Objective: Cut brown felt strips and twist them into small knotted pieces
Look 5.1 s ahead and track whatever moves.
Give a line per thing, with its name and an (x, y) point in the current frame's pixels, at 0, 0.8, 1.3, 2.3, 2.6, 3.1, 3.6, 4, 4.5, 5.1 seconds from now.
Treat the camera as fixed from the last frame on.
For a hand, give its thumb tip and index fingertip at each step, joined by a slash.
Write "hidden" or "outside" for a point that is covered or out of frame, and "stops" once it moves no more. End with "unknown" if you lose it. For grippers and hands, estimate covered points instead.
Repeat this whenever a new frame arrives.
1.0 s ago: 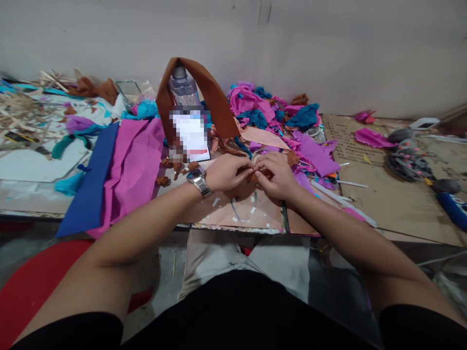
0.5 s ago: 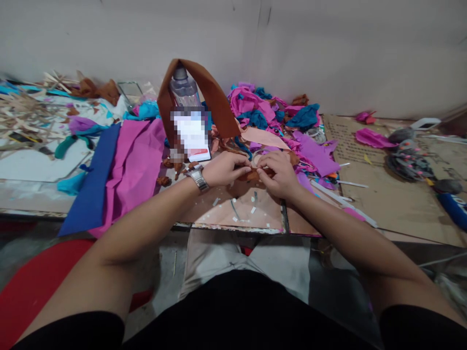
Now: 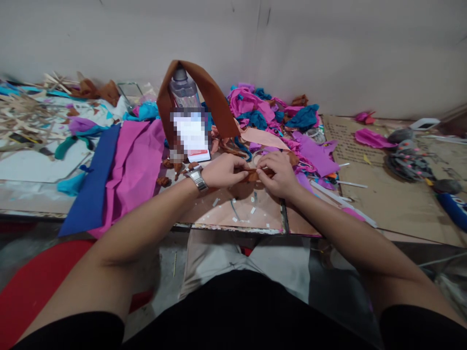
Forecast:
left hand: (246, 175)/(248, 177) (251, 179)/(247, 184) (244, 178)/(251, 183) (234, 181)/(250, 182) (247, 177)/(249, 183) (252, 176)/(247, 182) (251, 175)/(245, 179) (250, 172)/(249, 174) (251, 172)/(251, 174) (254, 174)/(251, 178)
right hand: (258, 170)/(259, 173) (253, 175)/(249, 174) (255, 176)/(247, 174) (255, 175)/(249, 176) (255, 176)/(248, 177) (253, 175)/(252, 175) (252, 175)/(252, 175) (255, 171)/(254, 172) (255, 172)/(256, 172) (257, 172)/(258, 173)

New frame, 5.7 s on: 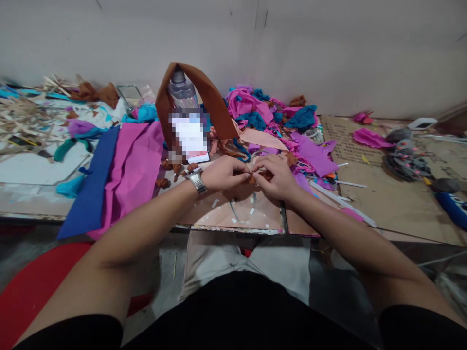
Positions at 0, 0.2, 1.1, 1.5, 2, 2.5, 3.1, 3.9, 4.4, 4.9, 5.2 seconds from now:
left hand: (250, 177)/(247, 183) (250, 179)/(245, 186) (253, 174)/(249, 184) (254, 176)/(247, 183) (250, 177)/(245, 184) (251, 175)/(245, 182) (252, 176)/(250, 178) (250, 176)/(249, 178) (249, 173)/(249, 176) (244, 170)/(248, 173) (241, 170)/(246, 170)

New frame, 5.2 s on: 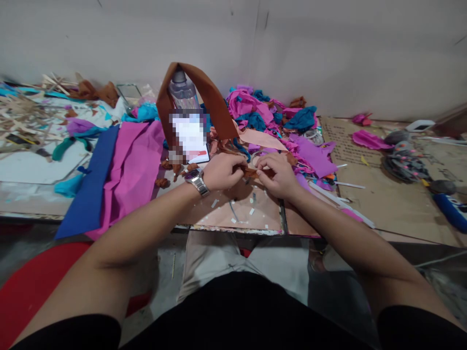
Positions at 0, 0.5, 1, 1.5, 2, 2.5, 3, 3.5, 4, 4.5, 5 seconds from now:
narrow brown felt strip: (250, 173) (250, 170) (250, 171) (250, 169) (253, 175) (255, 175) (261, 171) (260, 154) (258, 141) (267, 137) (290, 143)
left hand: (241, 171)/(246, 171) (238, 168)/(244, 168) (241, 170)/(247, 169) (237, 166)/(245, 163) (249, 176)/(247, 181) (251, 177)/(250, 182) (250, 173)/(247, 179) (241, 153)/(239, 161) (234, 142)/(231, 152) (238, 145)/(235, 155) (246, 164)/(244, 170)
right hand: (258, 172)/(260, 174) (261, 172)/(262, 173) (259, 171)/(261, 173) (259, 170)/(261, 171) (255, 175)/(257, 176) (255, 174)/(256, 175) (253, 174)/(253, 168) (258, 171)/(261, 148) (274, 164)/(267, 158) (297, 148)/(288, 140) (325, 125)/(324, 120)

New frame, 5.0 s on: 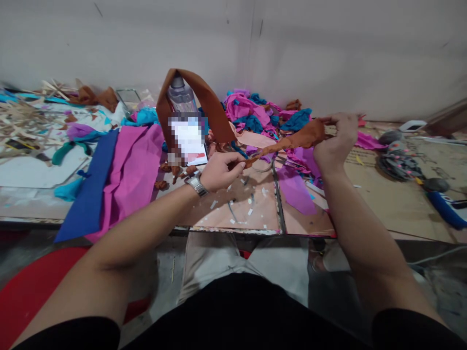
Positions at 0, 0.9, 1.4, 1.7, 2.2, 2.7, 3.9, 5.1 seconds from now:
narrow brown felt strip: (286, 144) (272, 169) (270, 167) (291, 165) (293, 164) stops
left hand: (243, 165)/(242, 171) (242, 172)/(239, 177) (241, 174)/(238, 180) (243, 176)/(240, 181) (246, 176)/(245, 180) (247, 174)/(246, 177) (251, 175)/(250, 175) (244, 175)/(243, 175)
right hand: (319, 127)/(318, 121) (289, 155)/(277, 155) (282, 159)/(271, 151) (251, 177)/(246, 174) (249, 176)/(249, 177) (250, 176)/(250, 176) (255, 174)/(255, 177) (254, 171)/(255, 172)

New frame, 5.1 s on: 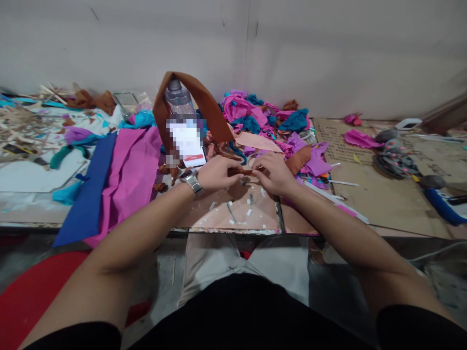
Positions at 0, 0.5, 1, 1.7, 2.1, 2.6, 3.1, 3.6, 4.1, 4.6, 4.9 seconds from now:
left hand: (242, 175)/(241, 176) (247, 180)/(242, 186) (248, 181)/(245, 187) (249, 178)/(243, 186) (249, 177)/(243, 185) (250, 177)/(243, 183) (248, 175)/(243, 180) stops
right hand: (252, 172)/(253, 172) (247, 178)/(248, 178) (248, 178)/(245, 177) (247, 179)/(246, 180) (247, 179)/(246, 178) (247, 178)/(247, 178) stops

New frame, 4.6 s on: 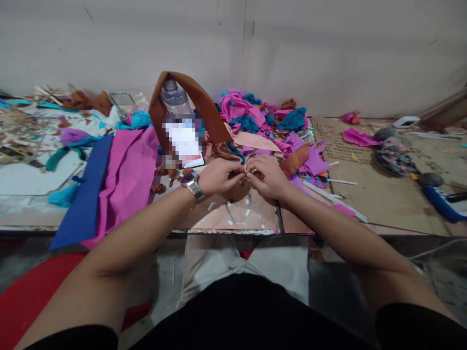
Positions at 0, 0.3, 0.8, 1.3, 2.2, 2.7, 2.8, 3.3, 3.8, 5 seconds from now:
left hand: (244, 177)/(243, 178) (245, 178)/(244, 179) (244, 177)/(243, 181) (239, 174)/(242, 176) (243, 172)/(243, 176) (239, 162)/(238, 167) (235, 159)/(237, 162) (243, 173)/(244, 172) (246, 177)/(244, 183) (250, 175)/(243, 185)
right hand: (248, 175)/(248, 176) (248, 175)/(248, 176) (247, 175)/(248, 177) (251, 169)/(253, 172) (248, 173)/(250, 174) (257, 165)/(259, 168) (258, 163)/(260, 166) (250, 170)/(253, 172) (248, 175)/(248, 174) (246, 178)/(245, 177)

